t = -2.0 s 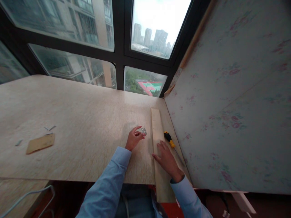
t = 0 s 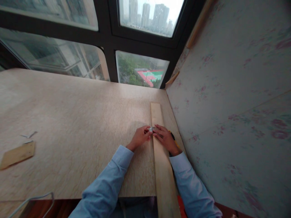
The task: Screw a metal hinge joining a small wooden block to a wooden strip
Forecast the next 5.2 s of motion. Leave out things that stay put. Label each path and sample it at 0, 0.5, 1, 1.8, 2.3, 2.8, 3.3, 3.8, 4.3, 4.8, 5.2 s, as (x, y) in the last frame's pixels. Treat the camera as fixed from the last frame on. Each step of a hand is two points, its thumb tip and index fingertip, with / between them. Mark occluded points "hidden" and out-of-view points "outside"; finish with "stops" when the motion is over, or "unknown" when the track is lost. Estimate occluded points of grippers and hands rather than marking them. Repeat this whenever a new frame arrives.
left hand: (151, 132)/(153, 128) (151, 133)/(152, 129) (152, 134)/(154, 130) (153, 135)/(154, 130) (151, 134)/(151, 126) (152, 133)/(153, 129) (152, 134)/(154, 131) (153, 135)/(155, 132) (153, 135)/(155, 133) (153, 135)/(155, 130) (153, 135)/(155, 135)

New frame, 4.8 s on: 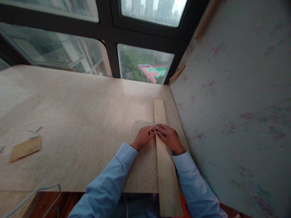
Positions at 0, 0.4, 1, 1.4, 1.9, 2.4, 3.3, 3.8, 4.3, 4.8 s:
small metal screw: (30, 130) (30, 130) (30, 130) (30, 130) (30, 130) (30, 130) (30, 130) (28, 133) (52, 124) (111, 137)
right hand: (157, 132)/(154, 129) (158, 132)/(154, 129) (158, 132)/(154, 128) (158, 132)/(154, 127) (157, 132)/(154, 126) (159, 132)/(157, 124) (89, 133)/(91, 132) (21, 137)/(20, 136) (37, 128)/(45, 125) (106, 147)/(109, 137)

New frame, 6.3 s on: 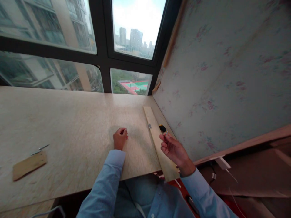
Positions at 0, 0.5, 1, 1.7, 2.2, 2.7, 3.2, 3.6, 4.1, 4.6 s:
small metal screw: (163, 134) (165, 131) (164, 131) (163, 129) (158, 125) (154, 120) (155, 123) (154, 125) (153, 125) (151, 126)
right hand: (166, 136)/(164, 135) (167, 133)/(168, 133) (165, 134)/(164, 131) (164, 131)/(163, 130) (158, 126)/(158, 125) (154, 122)/(155, 120) (157, 121)/(156, 123) (154, 123)/(153, 123) (154, 124)/(153, 123) (152, 126)/(150, 125)

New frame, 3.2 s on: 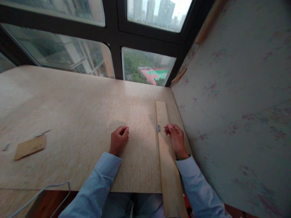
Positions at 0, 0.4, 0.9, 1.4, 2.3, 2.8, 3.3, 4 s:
long wooden strip: (167, 151) (167, 151) (167, 151) (167, 151) (167, 151) (167, 151) (169, 153) (173, 156)
small metal screw: (165, 127) (163, 129) (162, 129) (160, 129) (159, 130) (165, 130) (165, 129) (167, 128)
left hand: (128, 129)/(129, 130) (129, 130)/(130, 130) (129, 131)/(131, 130) (129, 131)/(131, 130) (130, 130)/(130, 130) (139, 135)/(138, 133) unknown
right hand: (169, 126)/(167, 128) (164, 128)/(163, 126) (163, 128)/(163, 126) (161, 130)/(159, 128) (160, 130)/(160, 132) (166, 129)/(164, 130) (166, 130)/(163, 129) (170, 129)/(166, 127)

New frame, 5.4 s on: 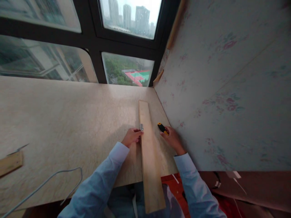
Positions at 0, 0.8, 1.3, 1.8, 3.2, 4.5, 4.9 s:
yellow and black screwdriver: (164, 130) (170, 125) (164, 120) (159, 116) (156, 118) (153, 120) (152, 120)
right hand: (162, 132)/(162, 127) (167, 125)/(172, 118) (162, 120)/(164, 115) (156, 119)/(158, 113) (148, 123)/(153, 118) (145, 127)/(147, 121) (149, 125)/(146, 117)

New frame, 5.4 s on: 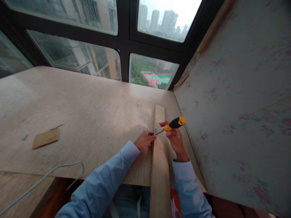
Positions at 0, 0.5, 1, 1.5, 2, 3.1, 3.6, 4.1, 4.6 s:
right hand: (166, 132)/(166, 123) (162, 131)/(167, 127) (168, 132)/(168, 122) (171, 130)/(172, 116) (164, 129)/(173, 122) (166, 129)/(170, 122) (166, 130)/(171, 118) (165, 129)/(174, 116) (162, 127)/(171, 118)

